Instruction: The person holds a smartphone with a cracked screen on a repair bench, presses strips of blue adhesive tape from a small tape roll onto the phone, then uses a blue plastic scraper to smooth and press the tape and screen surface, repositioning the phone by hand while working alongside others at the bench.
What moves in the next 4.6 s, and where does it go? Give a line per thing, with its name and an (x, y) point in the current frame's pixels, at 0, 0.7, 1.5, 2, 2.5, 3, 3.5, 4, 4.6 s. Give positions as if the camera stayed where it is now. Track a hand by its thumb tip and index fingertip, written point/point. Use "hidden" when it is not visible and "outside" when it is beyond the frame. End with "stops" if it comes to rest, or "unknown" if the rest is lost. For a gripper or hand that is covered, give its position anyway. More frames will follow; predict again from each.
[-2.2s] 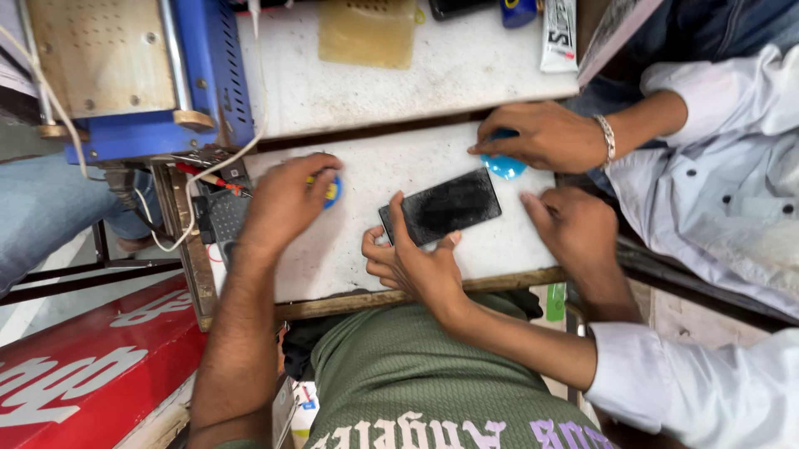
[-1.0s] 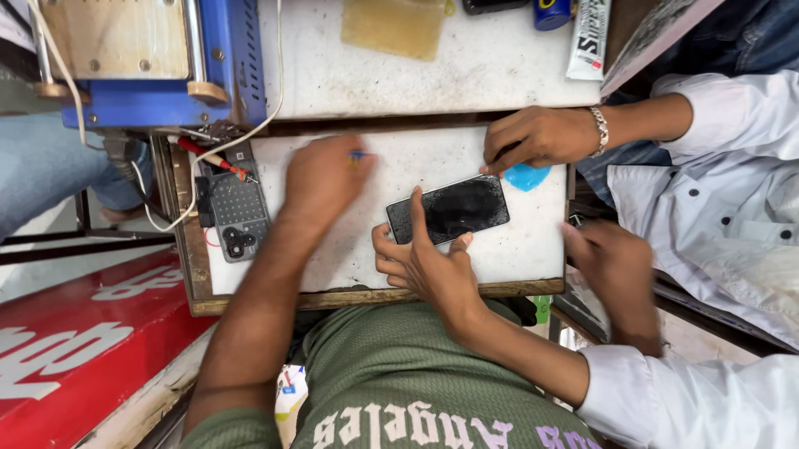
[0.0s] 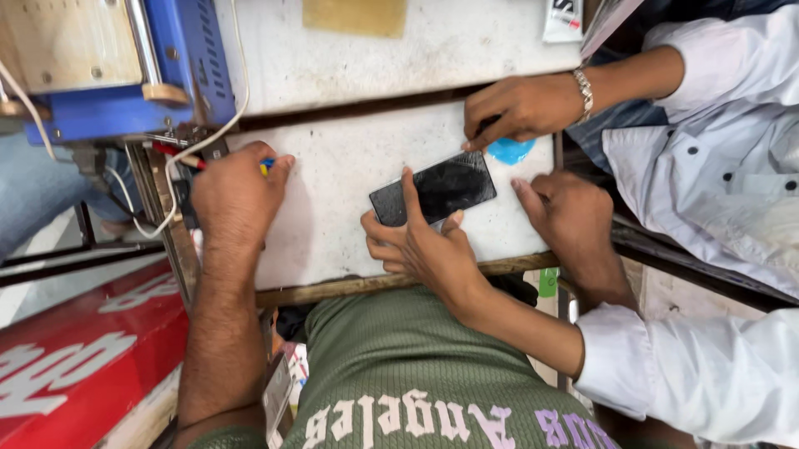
small round blue tin with yellow label: (266, 166) (276, 157) (265, 165) (310, 149) (347, 139) (283, 151) hidden hidden (286, 176)
left hand: (295, 168)/(273, 170) (300, 152)/(279, 155) (290, 159)/(271, 164) (332, 147)/(311, 151) (373, 137)/(357, 137) (310, 145)/(291, 151) (375, 170)/(367, 172) (386, 215)/(383, 220) (307, 162)/(301, 159)
right hand: (467, 214)/(398, 233) (464, 218)/(401, 233) (469, 221)/(401, 237) (459, 218)/(394, 235) (466, 215)/(393, 226) (462, 210)/(397, 225) (469, 209)/(402, 226) (466, 188)/(402, 186) (469, 227)/(403, 228)

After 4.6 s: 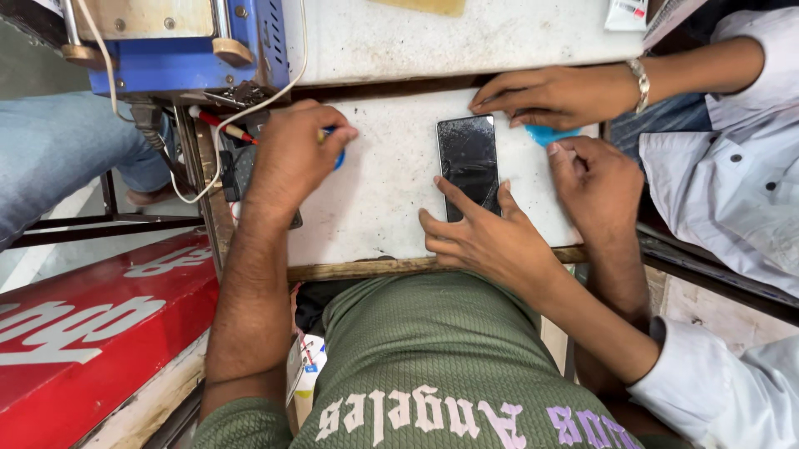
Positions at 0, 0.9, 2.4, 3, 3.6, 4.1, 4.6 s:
small round blue tin with yellow label: (332, 148) (283, 173) (292, 151) (254, 145) (286, 137) (246, 138) (336, 157)
left hand: (355, 135)/(347, 132) (305, 176)/(300, 164) (320, 137)/(292, 146) (281, 131)/(257, 140) (316, 118)/(290, 124) (269, 119)/(250, 133) (369, 154)/(340, 154)
right hand: (507, 215)/(441, 211) (489, 229)/(476, 228) (506, 188)/(455, 211) (504, 191)/(458, 214) (493, 206)/(453, 210) (494, 195)/(445, 206) (530, 205)/(468, 220)

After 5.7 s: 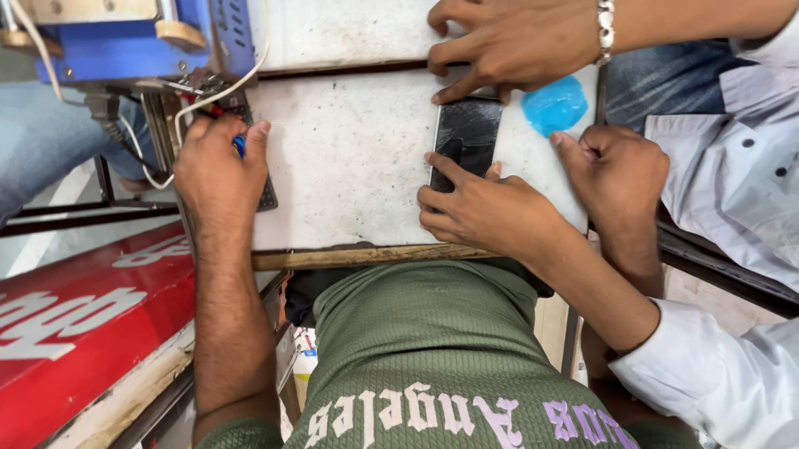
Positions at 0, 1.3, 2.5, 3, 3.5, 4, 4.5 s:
smartphone with cracked screen: (464, 147) (464, 147) (462, 163) (467, 164) (476, 165) (310, 23) outside
small round blue tin with yellow label: (238, 145) (340, 188) (328, 182) stops
left hand: (266, 126)/(240, 125) (367, 180)/(344, 184) (486, 100)/(498, 97) (495, 195)/(474, 119) (470, 164)/(463, 115) outside outside
right hand: (491, 194)/(441, 201) (506, 195)/(440, 205) (506, 160)/(442, 180) (570, 202)/(584, 180) outside outside/(778, 26) (760, 8)/(708, 52)

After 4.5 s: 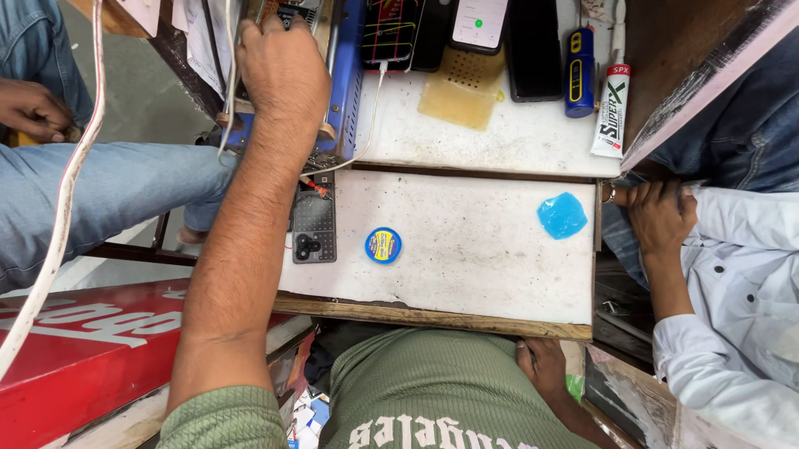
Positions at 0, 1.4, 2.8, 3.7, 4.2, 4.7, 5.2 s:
smartphone with cracked screen: (295, 12) (278, 50) stops
small round blue tin with yellow label: (383, 244) (379, 293) (397, 227) (353, 287) (290, 258) (369, 279) (373, 262)
left hand: (306, 46)/(295, 28) (385, 289)/(398, 272) (402, 222)/(408, 204) (363, 278)/(368, 272) (285, 241)/(293, 239) (387, 271)/(384, 266) (382, 254)/(383, 244)
right hand: (698, 170)/(668, 193) (583, 268)/(561, 284) (475, 106)/(486, 100) (589, 269)/(578, 291) (662, 261)/(633, 282) (654, 251)/(678, 230) (635, 273)/(665, 243)

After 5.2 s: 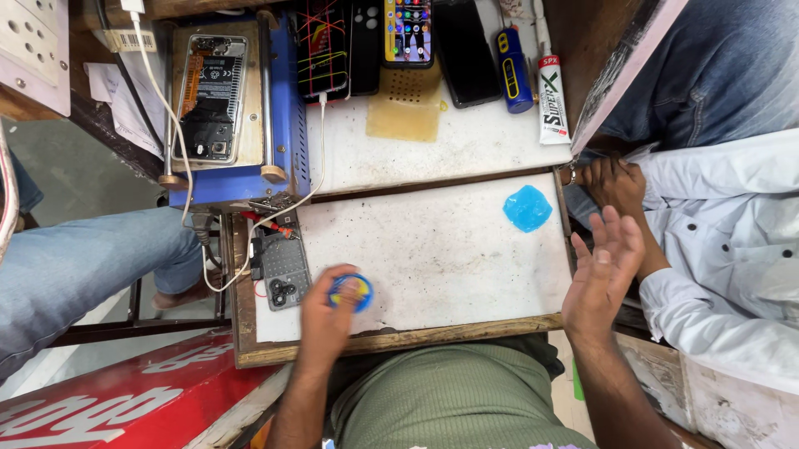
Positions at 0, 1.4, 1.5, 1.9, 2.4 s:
small round blue tin with yellow label: (351, 293) (356, 270) (345, 271) (428, 316) (350, 284)
left hand: (358, 284)/(357, 274) (357, 265)/(352, 247) (355, 268)/(353, 250) (417, 319)/(426, 303) (360, 272)/(363, 265)
right hand: (605, 253)/(627, 217) (576, 250)/(572, 194) (565, 245)/(553, 197) (422, 330)/(408, 292) (559, 247)/(545, 262)

